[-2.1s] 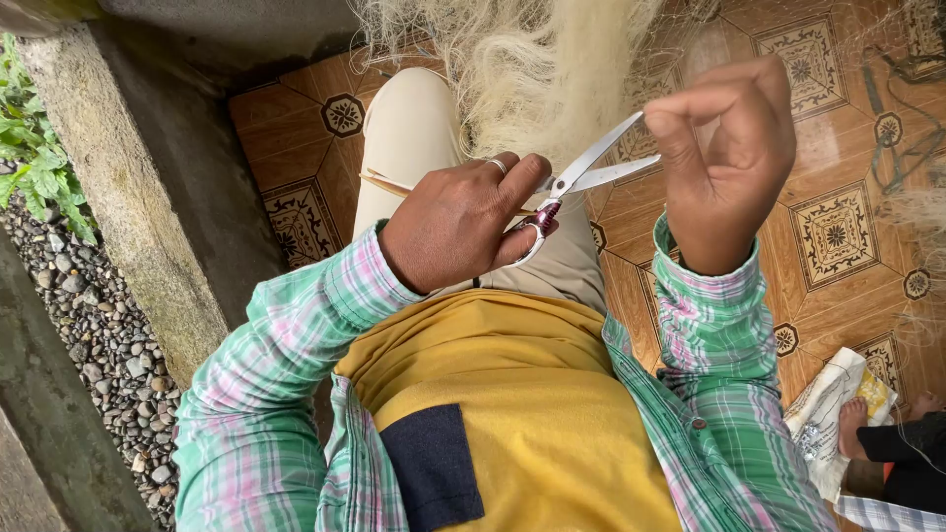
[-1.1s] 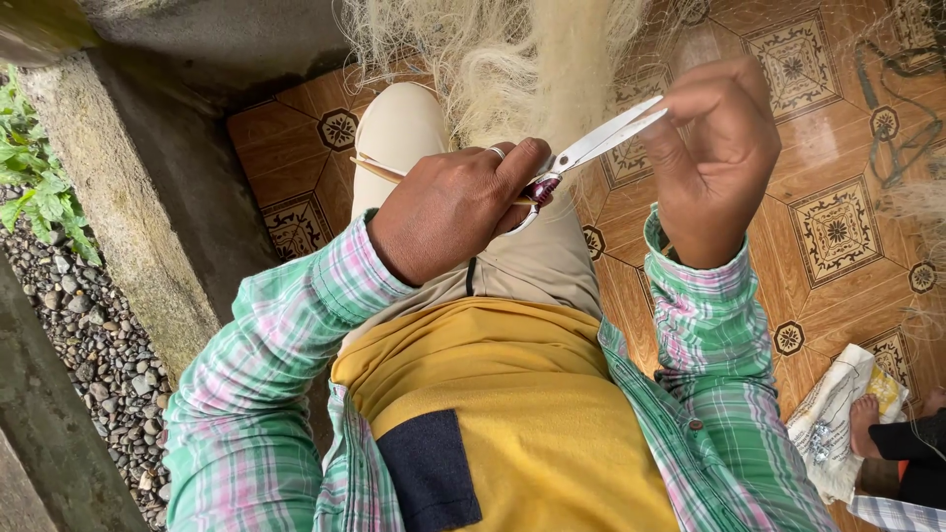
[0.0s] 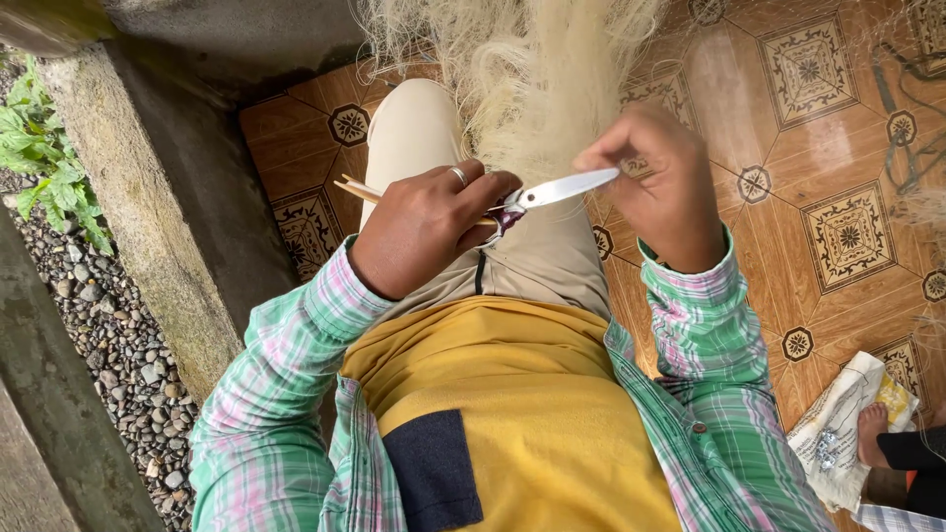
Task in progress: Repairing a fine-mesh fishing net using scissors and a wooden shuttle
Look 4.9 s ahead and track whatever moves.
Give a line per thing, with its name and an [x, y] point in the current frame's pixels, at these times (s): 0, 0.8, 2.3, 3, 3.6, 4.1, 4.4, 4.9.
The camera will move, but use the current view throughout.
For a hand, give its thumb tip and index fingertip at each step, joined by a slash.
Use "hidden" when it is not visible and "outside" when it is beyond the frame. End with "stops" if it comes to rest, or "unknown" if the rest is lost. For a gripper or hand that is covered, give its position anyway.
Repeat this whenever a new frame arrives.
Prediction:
metal scissors with maroon handles: [526, 199] [470, 269] [451, 272] stops
wooden netting shuttle: [414, 205] [402, 256] [556, 69] [320, 117] [313, 183] [356, 222] [283, 184] [328, 135]
pale fine-mesh fishing net: [544, 77] [516, 104] [642, 105] [609, 104] [568, 94] [539, 76] [515, 95] [559, 99]
left hand: [502, 216]/[512, 185] [457, 258]/[450, 260] [605, 69]/[592, 73] [350, 71]/[343, 78] [337, 155]/[348, 144] [409, 199]/[406, 192] [316, 142]/[321, 142] [368, 95]/[369, 95]
right hand: [577, 159]/[588, 165] [515, 55]/[530, 53] [671, 152]/[726, 78] [694, 120]/[757, 25] [633, 82]/[752, 39] [463, 113]/[466, 11] [589, 105]/[595, 107] [668, 181]/[682, 171]

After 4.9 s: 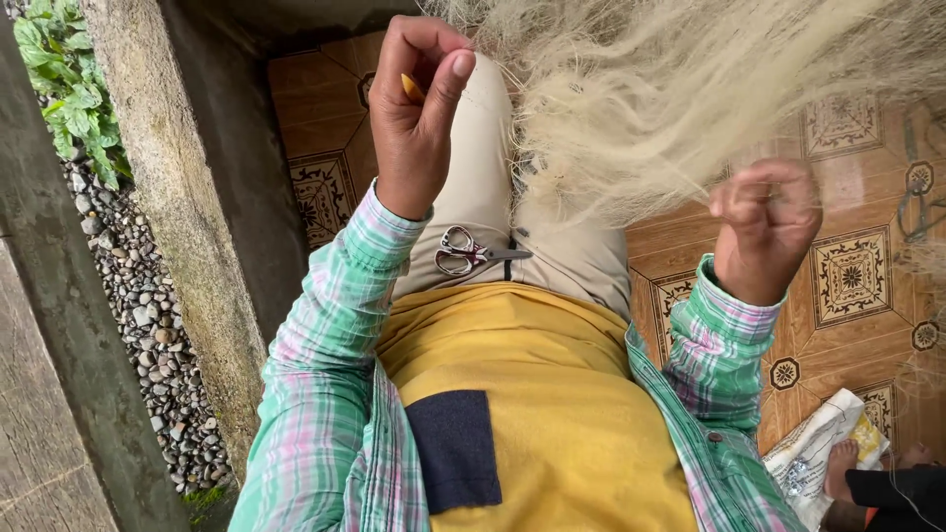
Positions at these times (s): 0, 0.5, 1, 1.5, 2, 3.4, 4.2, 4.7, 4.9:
wooden netting shuttle: [414, 90] [459, 94] [449, 16] [447, 59] [421, 76] [423, 75] [452, 115] [470, 278] [461, 293]
pale fine-mesh fishing net: [650, 89] [677, 100] [682, 106] [658, 113] [645, 109] [624, 116] [623, 117] [626, 112] [625, 107]
left hand: [465, 54]/[463, 53] [517, 58]/[507, 64] outside [503, 26]/[482, 37] [472, 38]/[457, 48] [481, 45]/[470, 53] [512, 104]/[486, 69] [526, 336]/[551, 326] [516, 344]/[534, 343]
right hand: [734, 190]/[748, 182] [785, 198]/[816, 187] [779, 162]/[848, 162] [751, 122]/[879, 103] [635, 144]/[636, 136] [566, 280]/[557, 266] [552, 214]/[566, 164] [567, 198]/[560, 159] [545, 207]/[529, 171]

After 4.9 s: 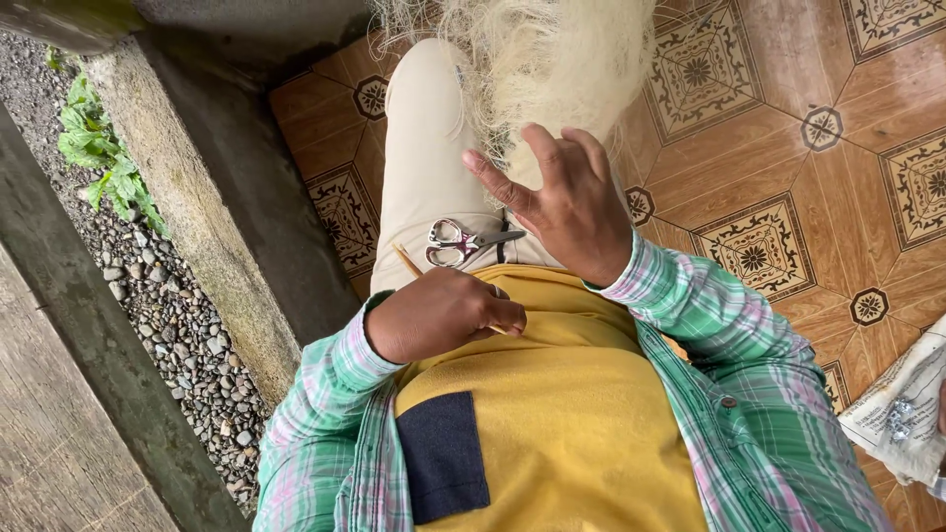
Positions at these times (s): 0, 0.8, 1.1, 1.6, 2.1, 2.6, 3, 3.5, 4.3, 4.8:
wooden netting shuttle: [438, 290] [370, 260] [399, 224] [395, 159] [386, 147] [376, 150] [374, 142] [379, 149] [440, 100] [594, 292]
pale fine-mesh fishing net: [562, 66] [549, 59] [552, 57] [558, 54] [560, 58] [557, 55] [563, 54] [561, 51] [568, 34] [559, 54]
left hand: [500, 330]/[519, 328] [445, 316]/[404, 168] [426, 209]/[443, 152] [463, 123]/[480, 95] [471, 88]/[464, 119] [458, 102]/[461, 121] [453, 89]/[459, 120] [478, 119]/[479, 143] [584, 139]/[608, 118] [662, 320]/[671, 339]
right hand: [509, 187]/[470, 158] [493, 179]/[453, 153] [499, 184]/[459, 156] [488, 180]/[470, 165] [484, 182]/[469, 172] [494, 183]/[471, 174] [501, 183]/[466, 180] [496, 184]/[466, 187] [506, 177]/[473, 162] [524, 150]/[465, 141]

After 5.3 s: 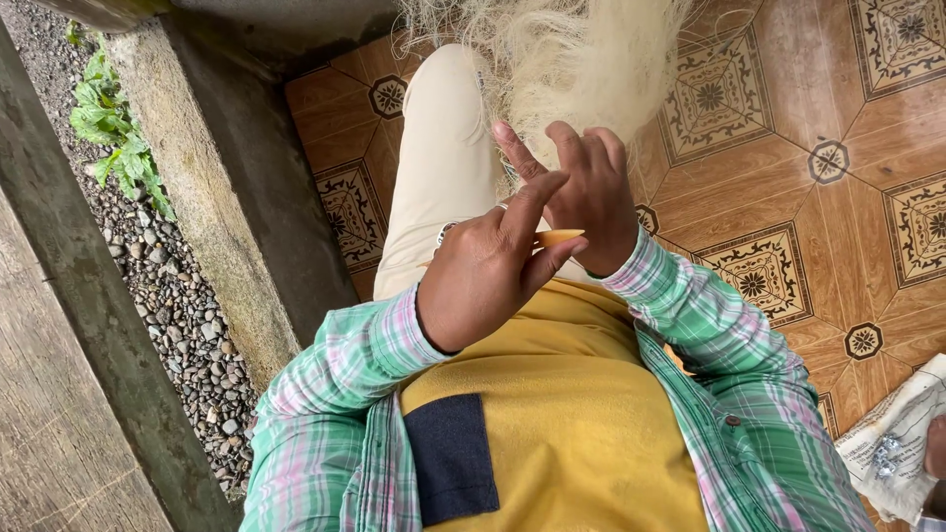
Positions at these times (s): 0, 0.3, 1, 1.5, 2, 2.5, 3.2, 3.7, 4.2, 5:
wooden netting shuttle: [532, 241] [527, 259] [545, 296] [556, 308] [548, 312] [532, 315] [485, 288] [469, 225] [453, 156] [467, 163]
left hand: [577, 244]/[557, 177] [576, 251]/[530, 154] [589, 299]/[588, 279] [602, 316]/[605, 290] [610, 322]/[609, 307] [585, 313]/[582, 301] [540, 281]/[536, 272] [506, 224]/[516, 189] [489, 141]/[510, 100] [500, 146]/[525, 108]
right hand: [523, 160]/[499, 132] [527, 153]/[504, 126] [529, 165]/[502, 128] [527, 167]/[500, 128] [531, 164]/[507, 127] [537, 162]/[504, 128] [537, 163]/[504, 127] [532, 169]/[494, 132] [533, 172]/[509, 143] [533, 174]/[511, 147]

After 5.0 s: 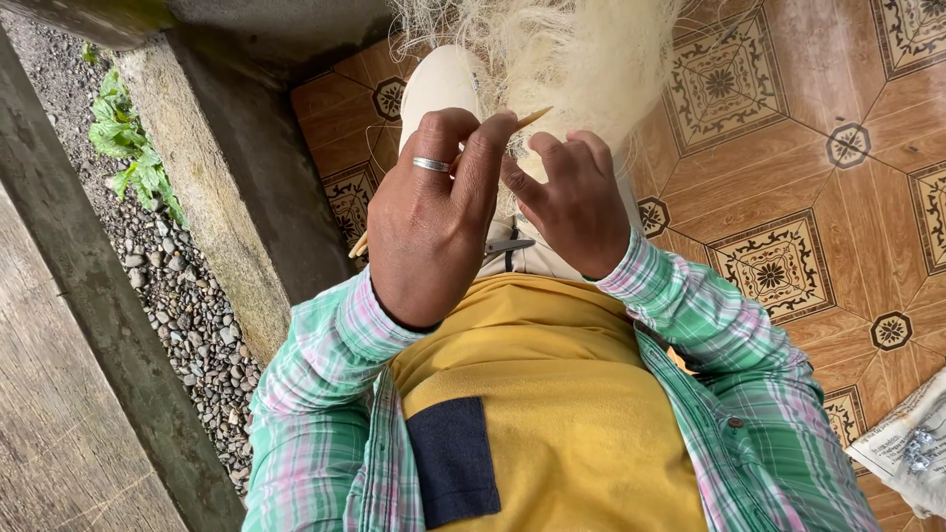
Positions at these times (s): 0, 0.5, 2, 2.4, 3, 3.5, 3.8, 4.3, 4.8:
wooden netting shuttle: [448, 171] [434, 177] [436, 202] [446, 213] [444, 214] [445, 206] [445, 201] [449, 201] [439, 179]
pale fine-mesh fishing net: [576, 66] [577, 70] [570, 62] [558, 65] [546, 71] [565, 80] [569, 77] [570, 65] [569, 61]
left hand: [481, 153]/[502, 114] [525, 157]/[482, 119] [497, 180]/[470, 188] [507, 189]/[480, 196] [507, 192]/[483, 199] [504, 184]/[480, 191] [501, 178]/[476, 190] [507, 181]/[483, 187] [506, 154]/[474, 160]
right hand: [526, 175]/[500, 151] [522, 167]/[480, 151] [558, 149]/[540, 108] [587, 110]/[552, 71] [559, 97]/[566, 100] [630, 94]/[668, 73] [642, 98]/[610, 122] [645, 110]/[587, 103] [616, 116]/[602, 112]

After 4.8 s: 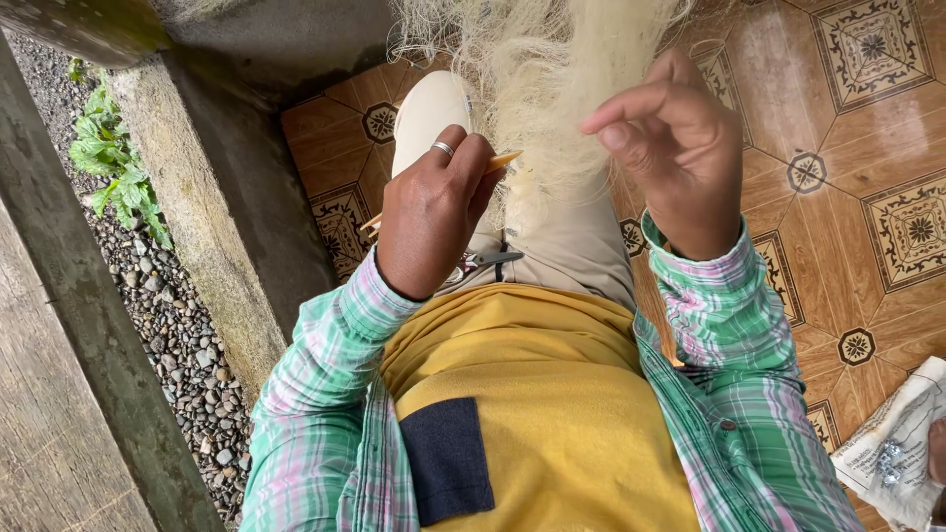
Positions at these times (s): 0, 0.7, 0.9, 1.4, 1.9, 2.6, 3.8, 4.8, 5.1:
wooden netting shuttle: [440, 188] [479, 133] [489, 126] [502, 117] [545, 112] [632, 109] [586, 239] [617, 165] [596, 160]
pale fine-mesh fishing net: [562, 81] [588, 65] [598, 59] [607, 59] [614, 44] [596, 48] [568, 69] [577, 60] [581, 60]
left hand: [503, 165]/[473, 171] [540, 134]/[563, 126] [567, 114]/[576, 98] [585, 104]/[579, 110] [620, 114]/[625, 102] [694, 189]/[718, 197] [615, 201]/[589, 189] [623, 175]/[630, 113] [603, 166]/[603, 117]
right hand: [605, 128]/[592, 126] [644, 114]/[635, 112] [646, 115]/[634, 118] [638, 129]/[624, 128] [638, 141]/[623, 129] [620, 164]/[637, 161] [655, 133]/[646, 134] [644, 138]/[636, 134] [650, 134]/[649, 133]

